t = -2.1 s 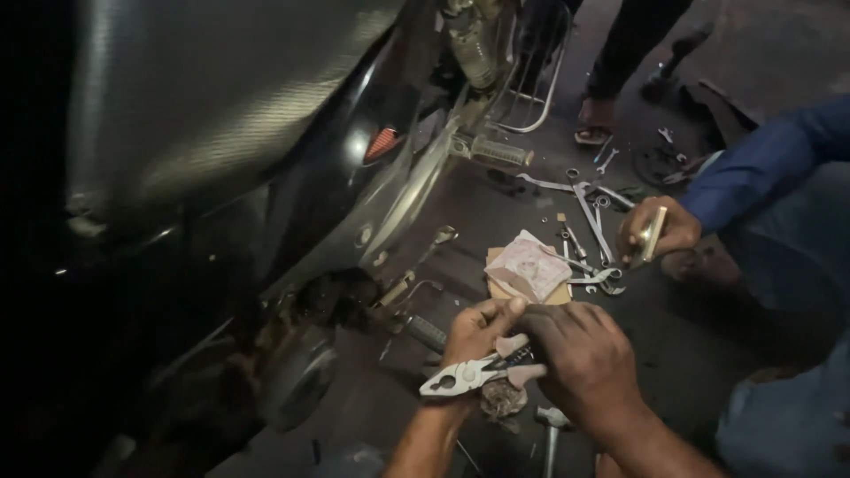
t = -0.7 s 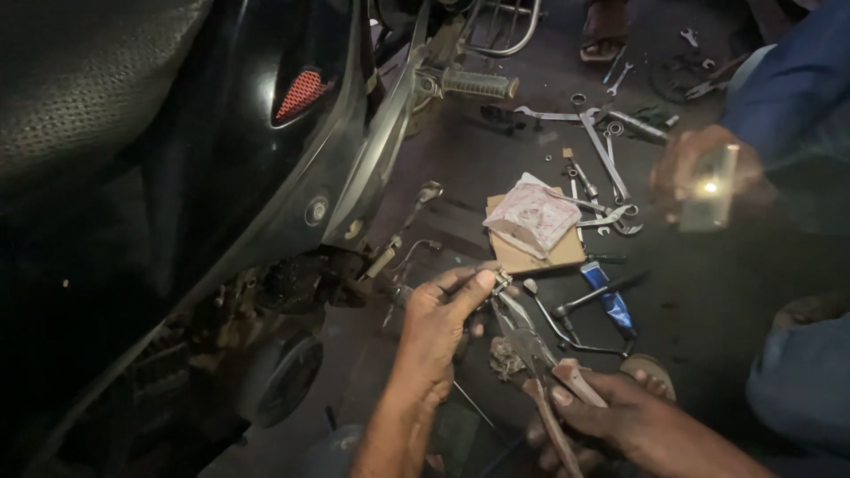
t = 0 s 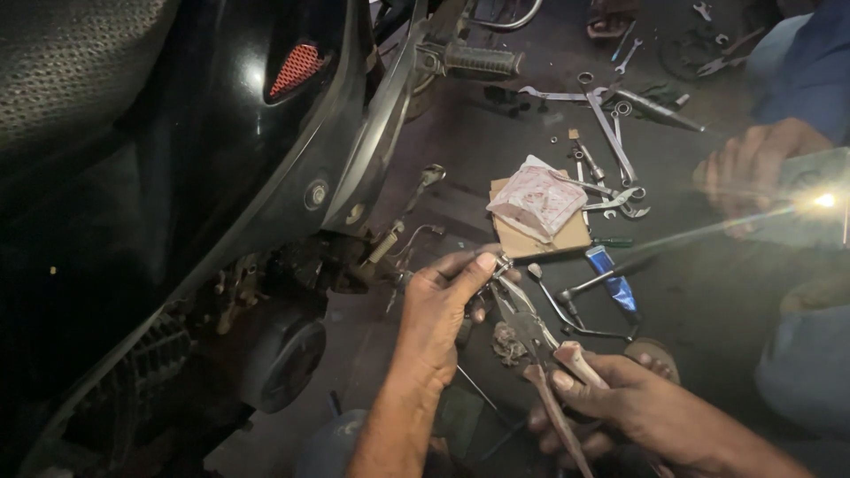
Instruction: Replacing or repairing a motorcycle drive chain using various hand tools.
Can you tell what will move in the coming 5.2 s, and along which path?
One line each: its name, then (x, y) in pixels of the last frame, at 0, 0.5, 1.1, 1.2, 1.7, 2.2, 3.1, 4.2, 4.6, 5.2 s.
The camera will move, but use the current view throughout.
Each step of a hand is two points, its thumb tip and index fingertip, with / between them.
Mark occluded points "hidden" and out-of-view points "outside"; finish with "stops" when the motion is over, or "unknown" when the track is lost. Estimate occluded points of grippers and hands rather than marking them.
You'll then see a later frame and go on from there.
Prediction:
combination pliers with pinkish handles: (534, 337) (542, 327) (566, 311) (559, 331) (505, 347) stops
metal motorcycle drive chain: (497, 268) (508, 266) (492, 284) (486, 288) (499, 275) (478, 273) (473, 284) (476, 286) (476, 283) (480, 275)
left hand: (490, 260)/(500, 254) (498, 263)/(506, 253) (490, 261)/(487, 248) (486, 261)/(483, 248) (490, 266)/(497, 259) (471, 255)/(478, 263) (472, 259)/(472, 271) (470, 262)/(469, 272) (471, 261)/(471, 272) (473, 258)/(473, 265)
right hand: (559, 377)/(538, 379) (568, 353)/(542, 378) (569, 336)/(585, 334) (566, 349)/(576, 350) (530, 272)/(529, 259) (496, 278)/(495, 267) (485, 280)/(487, 262) (488, 282)/(486, 266) (491, 280)/(489, 272) (501, 263)/(489, 272)

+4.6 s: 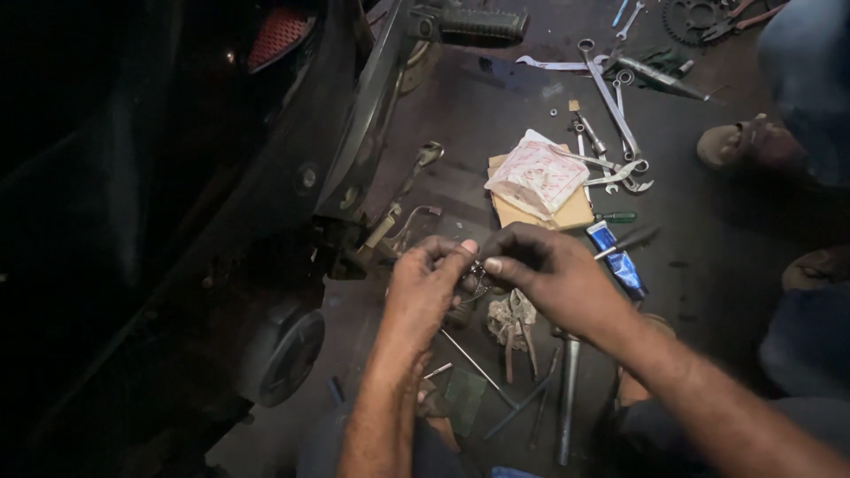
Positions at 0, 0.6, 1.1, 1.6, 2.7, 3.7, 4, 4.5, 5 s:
metal motorcycle drive chain: (475, 270) (480, 261) (479, 265) (474, 264) (479, 273) (489, 269) (493, 265) (486, 266) (485, 261)
left hand: (470, 248)/(471, 259) (472, 244)/(473, 252) (474, 248)/(472, 251) (471, 244)/(464, 246) (462, 250)/(467, 246) (478, 257)/(478, 252) (482, 263)/(483, 257) (476, 260)/(475, 254) (469, 270)/(472, 256)
right hand: (491, 267)/(489, 258) (501, 249)/(490, 258) (494, 255)/(488, 260) (494, 254)/(489, 260) (523, 259)/(510, 261) (500, 273)/(494, 280) (498, 268)/(497, 280) (494, 274)/(493, 283) (489, 276)/(486, 286)

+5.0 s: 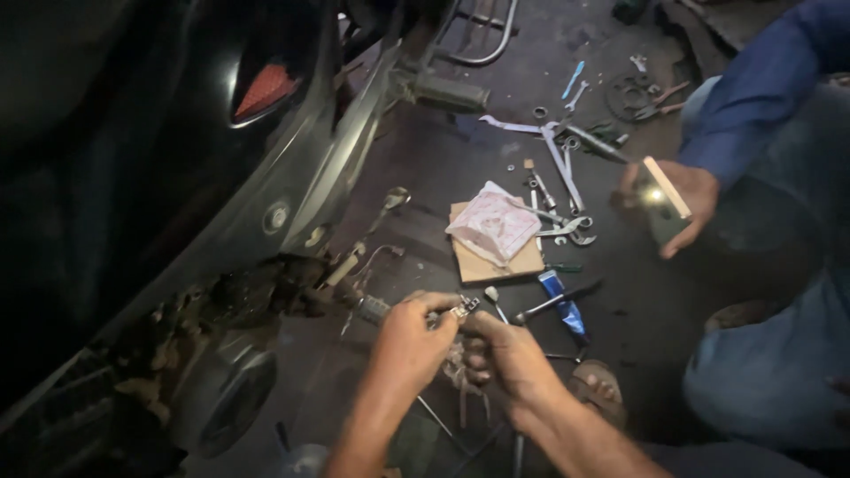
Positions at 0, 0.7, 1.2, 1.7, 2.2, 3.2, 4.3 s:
left hand: (450, 315)/(452, 301) (455, 309)/(456, 297) (454, 308)/(456, 297) (452, 305)/(454, 295) (443, 299)/(449, 290) (450, 291)/(459, 289) (462, 299)/(462, 294)
right hand: (468, 322)/(466, 332) (462, 314)/(466, 329) (464, 314)/(464, 330) (468, 320)/(459, 329) (461, 322)/(471, 309) (469, 316)/(465, 320) (467, 315)/(465, 322)

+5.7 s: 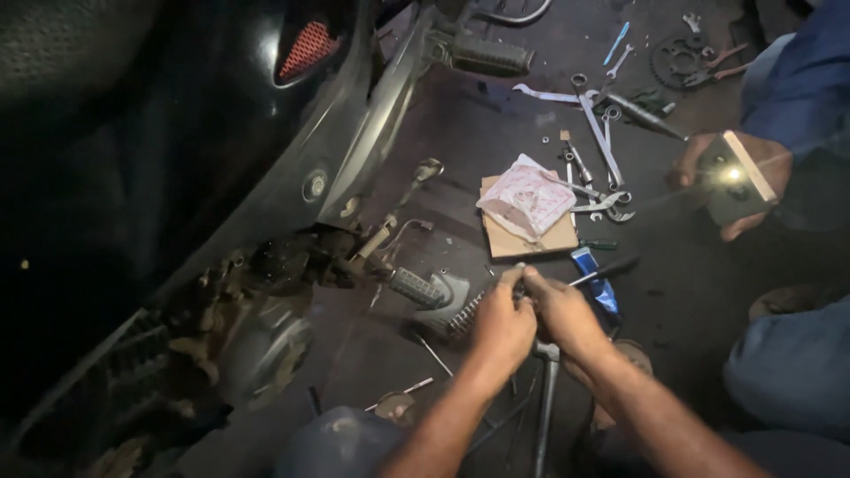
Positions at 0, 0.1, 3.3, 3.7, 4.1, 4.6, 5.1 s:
metal motorcycle drive chain: (470, 311) (468, 311) (440, 282) (439, 278) (500, 280) (487, 186) (552, 111)
left hand: (524, 294)/(519, 268) (513, 290)/(508, 277) (505, 266)/(507, 254) (519, 267)/(519, 253) (511, 301)/(517, 270) (460, 244)/(454, 206) (511, 150)/(507, 129)
right hand: (528, 269)/(515, 292) (518, 277)/(513, 302) (510, 315)/(527, 309) (481, 270)/(503, 262) (489, 264)/(491, 265) (507, 136)/(525, 133) (588, 86)/(601, 83)

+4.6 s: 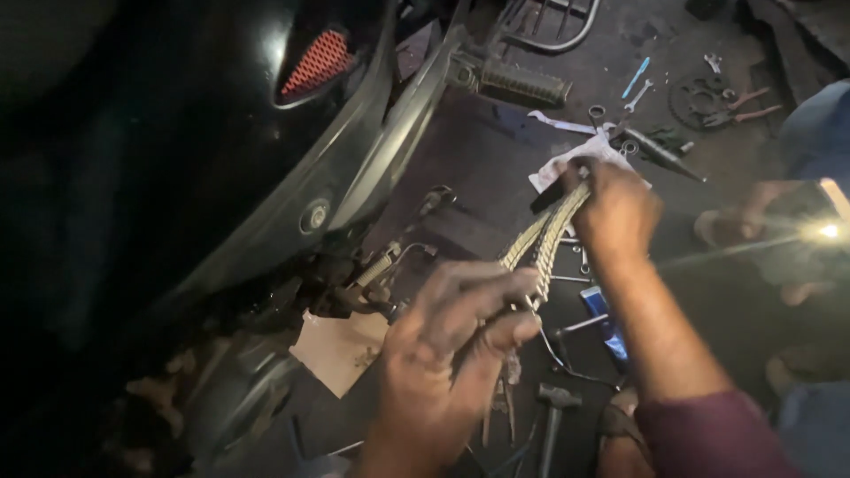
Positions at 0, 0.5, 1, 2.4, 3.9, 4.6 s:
metal motorcycle drive chain: (547, 239) (614, 138) (629, 129) (521, 146) (485, 159) (485, 159)
white plastic packet with red print: (574, 165) (574, 165) (574, 165) (511, 191) (503, 169) (503, 169)
left hand: (535, 326)/(531, 279) (570, 195)/(567, 171) (593, 185)/(588, 171) (508, 179)/(504, 161) (427, 216)/(430, 212) (518, 213)/(501, 198)
right hand: (557, 173)/(575, 171) (643, 123)/(656, 121) (607, 182)/(627, 193) (522, 223)/(535, 227) (524, 199)/(500, 202) (597, 250)/(600, 245)

